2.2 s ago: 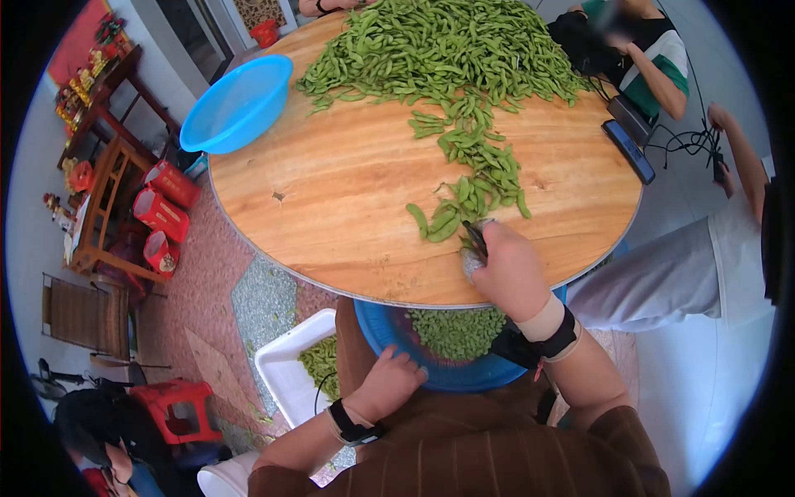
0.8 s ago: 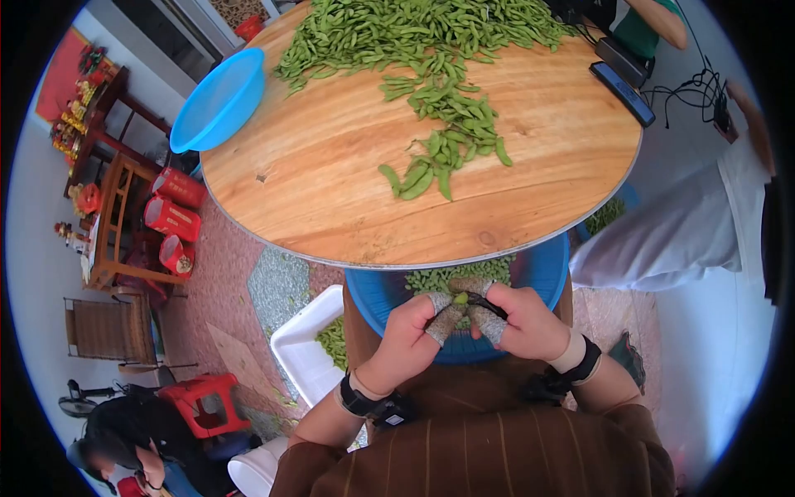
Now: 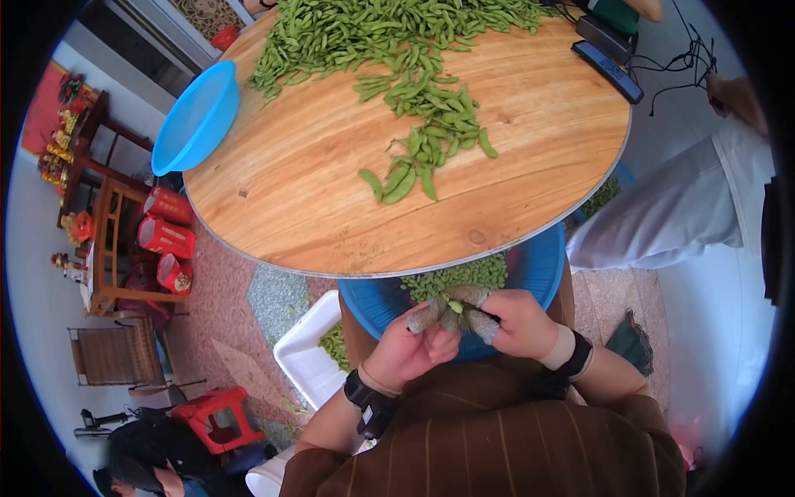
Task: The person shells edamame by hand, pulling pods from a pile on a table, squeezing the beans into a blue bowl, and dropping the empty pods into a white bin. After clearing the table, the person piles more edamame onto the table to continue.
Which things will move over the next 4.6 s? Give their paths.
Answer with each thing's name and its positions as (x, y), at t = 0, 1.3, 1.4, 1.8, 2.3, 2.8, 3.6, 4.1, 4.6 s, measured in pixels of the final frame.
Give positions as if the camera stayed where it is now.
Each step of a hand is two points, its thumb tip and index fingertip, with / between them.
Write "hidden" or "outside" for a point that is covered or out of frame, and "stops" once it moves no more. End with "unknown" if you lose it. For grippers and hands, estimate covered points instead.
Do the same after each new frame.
small black knife: (479, 312) (473, 285) (477, 288) (476, 292) (479, 293) (475, 296) (504, 148) (518, 255) (496, 280)
green edamame pod: (455, 306) (444, 273) (444, 276) (443, 280) (448, 295) (448, 289) hidden hidden hidden
green edamame pod: (487, 144) (487, 144) (487, 144) (487, 144) (487, 144) (487, 144) (485, 142) (492, 264) (461, 269)
left hand: (434, 302)/(450, 315) (445, 301)/(454, 278) (440, 294)/(448, 277) (443, 303)/(452, 299) (443, 310)/(447, 298) (440, 310)/(448, 303) (324, 341)/(304, 331) (459, 299)/(470, 270) (447, 299)/(460, 292)
right hand: (472, 317)/(452, 291) (468, 306)/(465, 281) (473, 310)/(467, 282) (477, 314)/(462, 288) (479, 308)/(455, 295) (473, 312)/(461, 282) (498, 156)/(509, 148) (506, 288)/(502, 260) (492, 308)/(485, 295)

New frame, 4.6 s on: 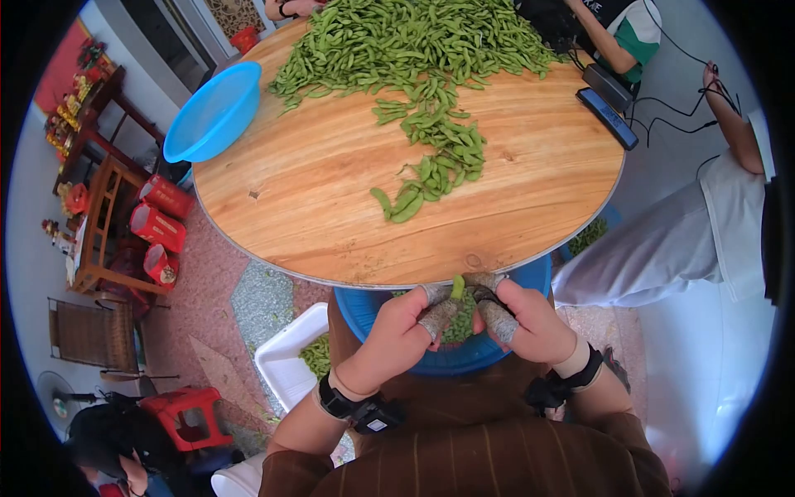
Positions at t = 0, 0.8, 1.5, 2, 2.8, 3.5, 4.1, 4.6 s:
small black knife: (491, 298) (482, 307) (478, 314) (475, 306) (486, 306) (481, 307) (469, 315) (454, 323)
green edamame pod: (457, 288) (458, 310) (456, 321) (447, 313) (453, 323) (456, 323) (406, 332) hidden
left hand: (445, 313)/(456, 308) (452, 317)/(451, 306) (435, 344)/(453, 339) (431, 327)/(437, 332) (442, 339)/(450, 332) (447, 320)/(453, 321) (399, 341)/(412, 330) (362, 256)/(359, 233)
right hand: (485, 323)/(480, 311) (479, 323)/(460, 308) (468, 336)/(476, 319) (476, 323)/(480, 308) (467, 314)/(466, 322) (463, 312)/(466, 308) (457, 329)/(458, 329) (445, 337)/(455, 329)

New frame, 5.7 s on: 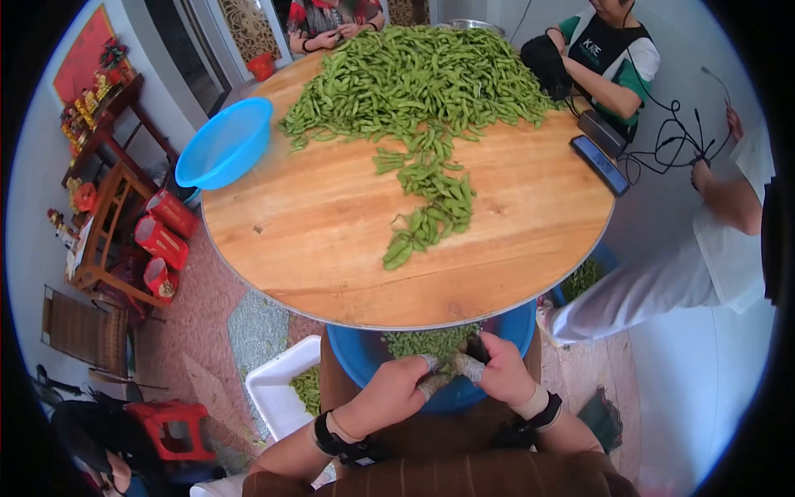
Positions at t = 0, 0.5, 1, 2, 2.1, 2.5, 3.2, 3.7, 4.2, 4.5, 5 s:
small black knife: (477, 349) (459, 354) (451, 364) (450, 357) (453, 353) (448, 362) (431, 367) (455, 363) (472, 339) (462, 344) (458, 349)
green edamame pod: (447, 370) (435, 345) (432, 362) (435, 370) (434, 369) (426, 376) hidden hidden hidden hidden hidden
green edamame pod: (396, 250) (396, 250) (396, 250) (396, 250) (396, 250) (396, 250) (396, 250) (391, 266) (440, 362) (436, 351) (432, 344)
left hand: (436, 384)/(437, 366) (419, 374)/(434, 360) (416, 380)/(425, 375) (413, 386)/(431, 385) (413, 385)/(428, 383) (423, 382)/(428, 379) (345, 345)/(339, 336) (382, 292)/(387, 275) (430, 373)/(439, 360) (427, 364)/(433, 358) (420, 363)/(434, 356)
right hand: (454, 360)/(454, 343) (461, 375)/(449, 365) (451, 375)/(433, 360) (451, 372)/(456, 358) (453, 367)/(457, 354) (437, 374)/(446, 362) (424, 377)/(433, 367) (443, 379)/(452, 369) (449, 353)/(448, 344) (447, 357)/(456, 341) (454, 362)/(438, 348)

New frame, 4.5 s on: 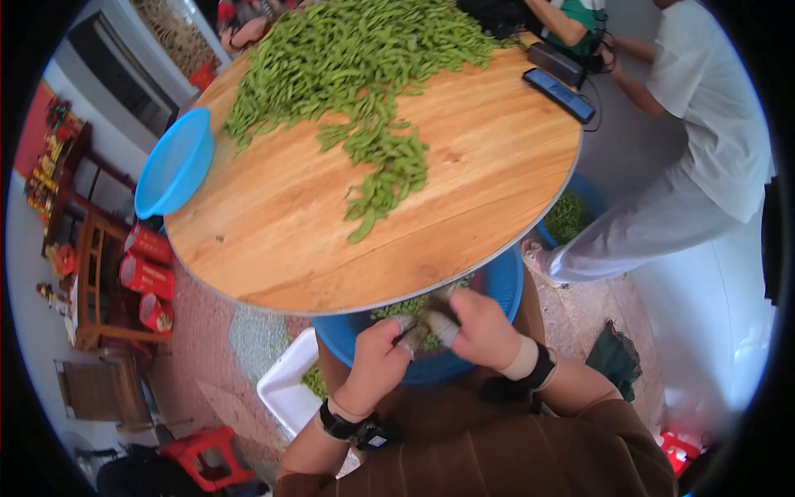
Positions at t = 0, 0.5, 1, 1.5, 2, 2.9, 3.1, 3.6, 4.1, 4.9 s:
small black knife: (443, 309) (439, 316) (432, 324) (443, 323) (442, 326) (446, 313) (444, 309) (458, 295) (448, 308) (455, 301)
green edamame pod: (363, 230) (363, 230) (363, 230) (363, 230) (363, 230) (363, 230) (363, 230) (363, 230) (363, 230) (427, 336)
left hand: (413, 337)/(418, 329) (404, 338)/(417, 327) (408, 344)/(417, 339) (412, 348)/(410, 332) (411, 343)/(409, 336) (414, 336)/(426, 332) (417, 325)/(425, 321) (415, 327)/(420, 298) (311, 385)/(313, 375) (418, 339)/(424, 317)
right hand: (430, 326)/(437, 307) (438, 331)/(419, 318) (433, 337)/(409, 321) (442, 334)/(424, 323) (441, 335)/(423, 325) (442, 328)/(446, 316) (440, 323)/(444, 315) (445, 305)/(448, 307) (435, 319)/(443, 321) (448, 309)/(442, 317)

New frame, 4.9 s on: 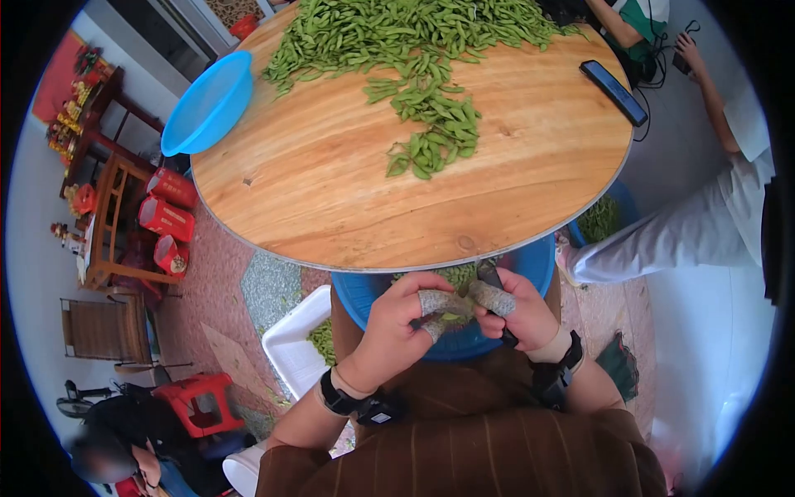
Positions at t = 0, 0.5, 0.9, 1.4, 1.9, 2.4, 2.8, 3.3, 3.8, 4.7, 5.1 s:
small black knife: (491, 278) (475, 288) (472, 296) (476, 303) (478, 297) (472, 296) (473, 299) (467, 300) (477, 312) (494, 18) (439, 23)
green edamame pod: (457, 311) (442, 282) (446, 293) (454, 300) (454, 291) (452, 308) (444, 310) (442, 328) (355, 329) hidden hidden
bunch of green edamame pods: hidden hidden hidden hidden hidden hidden hidden hidden hidden (394, 41) (411, 70)
left hand: (446, 312)/(457, 290) (431, 302)/(441, 285) (430, 310)/(437, 289) (433, 315)/(449, 318) (443, 307)/(443, 292) (436, 326)/(452, 325) (429, 328)/(440, 325) (444, 337)/(448, 338) (348, 344)/(338, 340) (294, 30)/(294, 44) (378, 28)/(367, 28)
right hand: (482, 286)/(474, 293) (471, 306)/(463, 298) (466, 311)/(451, 292) (474, 315)/(456, 302) (472, 306)/(459, 298) (462, 319)/(471, 295) (470, 311)/(475, 297) (448, 323)/(449, 316) (470, 324)/(472, 311) (492, 27)/(479, 15) (432, 32)/(418, 18)

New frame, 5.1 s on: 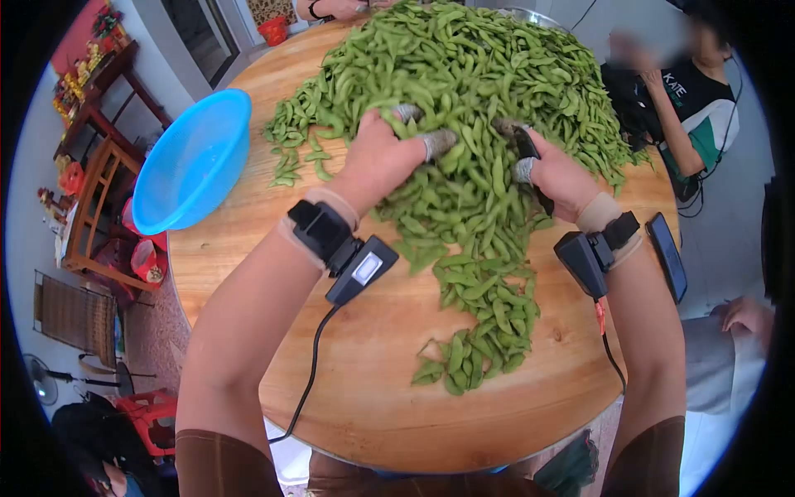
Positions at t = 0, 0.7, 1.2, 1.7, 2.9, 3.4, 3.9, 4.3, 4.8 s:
small black knife: (527, 149) (550, 363) (566, 380) (557, 423) (600, 492) (533, 474) (469, 492) (465, 489) (457, 484)
bunch of green edamame pods: (462, 186) (476, 329) (463, 338) stops
green edamame pod: hidden hidden hidden hidden outside (439, 489) (452, 482) (442, 481) (438, 480)
left hand: (446, 139)/(425, 120) (451, 381)/(450, 325) (395, 434)/(387, 376) (418, 486)/(430, 483) outside/(497, 494) outside/(436, 494) (440, 492)/(451, 484) (424, 487)/(432, 481) (424, 480)/(427, 474)
right hand: (516, 164)/(499, 126) (562, 369)/(520, 328) (579, 392)/(568, 371) (534, 436)/(556, 429) (580, 496)/(581, 486) (528, 481)/(537, 466) outside/(463, 477) outside/(450, 479) (456, 492)/(443, 480)

